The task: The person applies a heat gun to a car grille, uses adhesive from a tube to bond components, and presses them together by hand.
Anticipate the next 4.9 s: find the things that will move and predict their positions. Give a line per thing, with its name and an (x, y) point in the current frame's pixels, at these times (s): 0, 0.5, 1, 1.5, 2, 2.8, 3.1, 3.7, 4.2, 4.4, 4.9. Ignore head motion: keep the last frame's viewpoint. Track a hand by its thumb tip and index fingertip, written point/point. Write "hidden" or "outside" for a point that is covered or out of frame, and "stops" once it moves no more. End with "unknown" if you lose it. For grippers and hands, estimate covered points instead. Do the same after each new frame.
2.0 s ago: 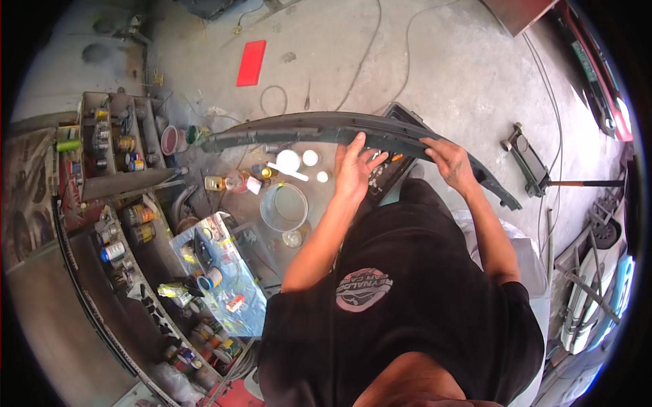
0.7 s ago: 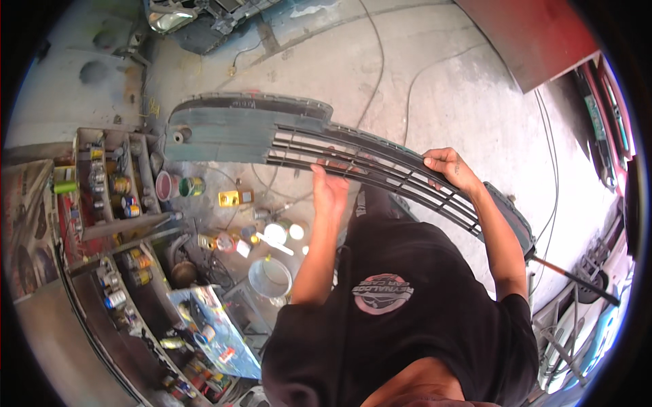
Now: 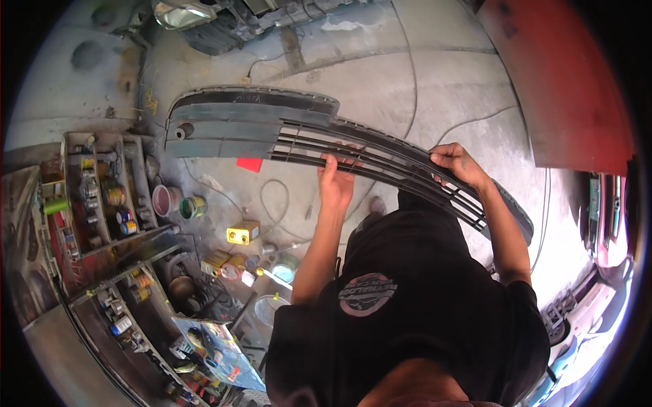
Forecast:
black plastic car grille: (351, 151) (293, 54) (258, 8) outside outside outside stops
left hand: (325, 157)/(337, 144) (260, 62)/(271, 60) (229, 18)/(238, 16) outside outside outside stops
right hand: (431, 156)/(428, 165) (343, 33)/(342, 38) outside outside outside outside stops

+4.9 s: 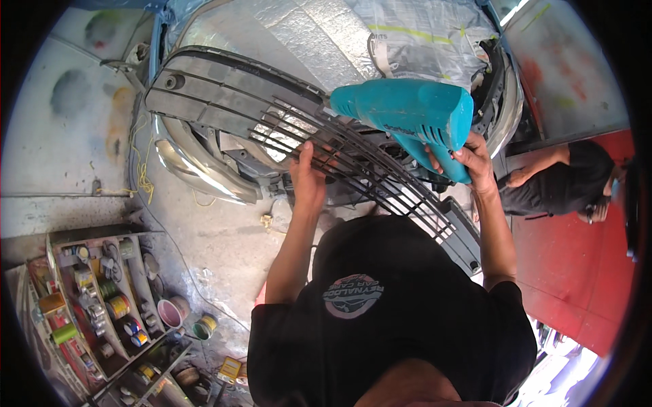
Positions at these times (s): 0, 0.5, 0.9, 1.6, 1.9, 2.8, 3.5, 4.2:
black plastic car grille: (324, 139) (322, 140) (321, 140) (322, 140) (320, 140) (320, 138) (320, 139) (309, 167)
teal heat gun: (410, 114) (408, 111) (405, 111) (407, 112) (405, 112) (404, 109) (406, 107) (395, 80)
left hand: (307, 143)/(313, 144) (306, 144)/(313, 145) (306, 143)/(313, 145) (305, 145)/(313, 145) (304, 144)/(312, 145) (305, 144)/(310, 146) (304, 145)/(311, 146) (268, 168)/(282, 158)
right hand: (458, 152)/(433, 139) (455, 149)/(432, 138) (455, 147)/(430, 138) (455, 147)/(430, 138) (455, 148)/(429, 138) (454, 146)/(430, 136) (458, 146)/(430, 134) (401, 116)/(398, 94)

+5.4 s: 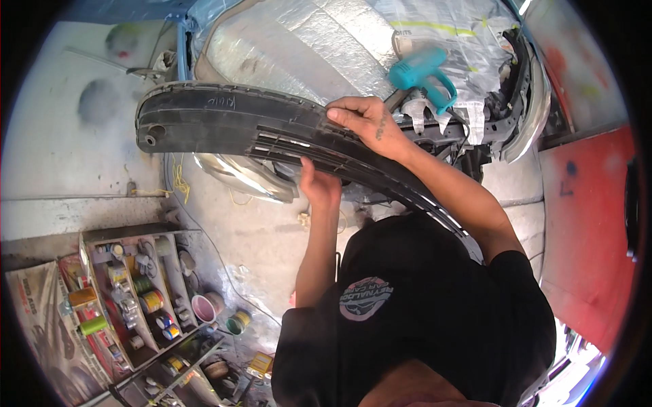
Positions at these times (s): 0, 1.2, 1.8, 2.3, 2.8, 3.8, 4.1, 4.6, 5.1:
black plastic car grille: (318, 140) (309, 149) (318, 184) (366, 192) (374, 214) (360, 220) (363, 211) (364, 203) (379, 188)
left hand: (298, 158)/(314, 138) (292, 171)/(307, 147) (304, 185)/(317, 164) (330, 251)/(337, 242) (368, 266)/(369, 269) (344, 270)/(349, 273) (352, 269)/(353, 265) (360, 262)/(357, 255) (372, 248)/(363, 232)
right hand: (331, 116)/(328, 115) (320, 135)/(315, 127) (391, 194)/(379, 186) (444, 186)/(440, 181) (460, 204)/(456, 191) (448, 218)/(448, 205) (451, 211)/(449, 198) (451, 203)/(448, 191) (452, 176)/(449, 173)

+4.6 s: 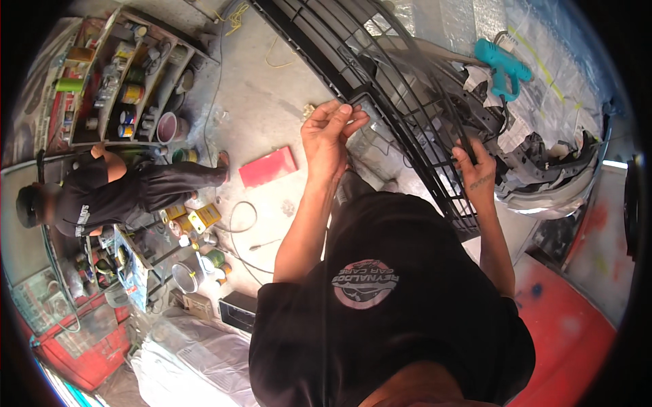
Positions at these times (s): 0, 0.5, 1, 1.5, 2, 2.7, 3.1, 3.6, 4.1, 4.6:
black plastic car grille: (387, 71) (409, 69) (414, 85) (421, 72) (421, 81) (418, 85) (418, 86) (418, 84) (413, 84) (411, 83)
left hand: (344, 108)/(346, 103) (367, 95)/(368, 84) (407, 78)/(373, 59) (432, 86)/(372, 55) (436, 87)/(364, 56) (435, 93)/(363, 60) (432, 94)/(359, 63) stops
right hand: (454, 148)/(458, 143) (472, 128)/(470, 128) (463, 134)/(458, 128) (447, 142)/(437, 156) (447, 139)/(438, 138) (444, 65)/(441, 59) (442, 67)/(441, 61) (439, 66)/(440, 60) (437, 56)/(434, 53) (439, 51)/(433, 53)

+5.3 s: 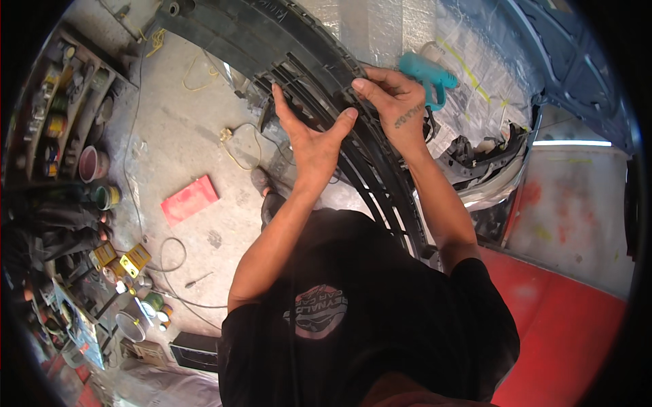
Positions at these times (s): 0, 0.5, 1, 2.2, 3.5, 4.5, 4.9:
black plastic car grille: (338, 106) (334, 106) (320, 112) (298, 126) (306, 114) (224, 248) (195, 336)
left hand: (353, 115)/(278, 89) (349, 113)/(275, 90) (328, 115)/(267, 96) (261, 159)/(262, 139) (263, 162)/(266, 155) (205, 274)/(216, 254) (191, 344)/(196, 336)
right hand: (357, 83)/(357, 73) (360, 76)/(355, 72) (342, 92)/(338, 80) (387, 162)/(380, 145) (384, 157)/(376, 143) (278, 244)/(279, 238) (231, 337)/(213, 314)

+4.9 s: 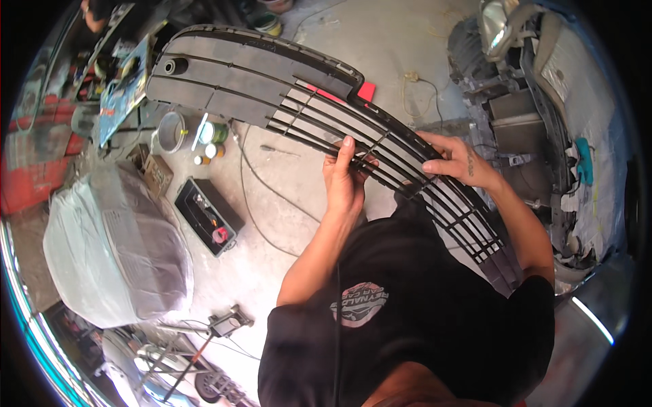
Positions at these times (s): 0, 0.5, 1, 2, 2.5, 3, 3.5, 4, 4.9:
black plastic car grille: (362, 137) (286, 189) (282, 233) (300, 250) (301, 254) (305, 263) (311, 267) (305, 271) (302, 246)
left hand: (347, 139)/(351, 142) (276, 205)/(297, 183) (229, 230)/(225, 223) (264, 255)/(256, 224) (261, 246)/(257, 229) (264, 236)/(269, 240) (270, 243)/(272, 249) (262, 249)/(266, 253) (235, 281)/(233, 269)
right hand: (426, 167)/(411, 137) (354, 194)/(342, 163) (347, 205)/(336, 179) (362, 213)/(343, 187) (355, 216)/(338, 193) (354, 226)/(334, 205) (367, 227)/(343, 206) (358, 233)/(337, 210) (342, 201)/(315, 191)

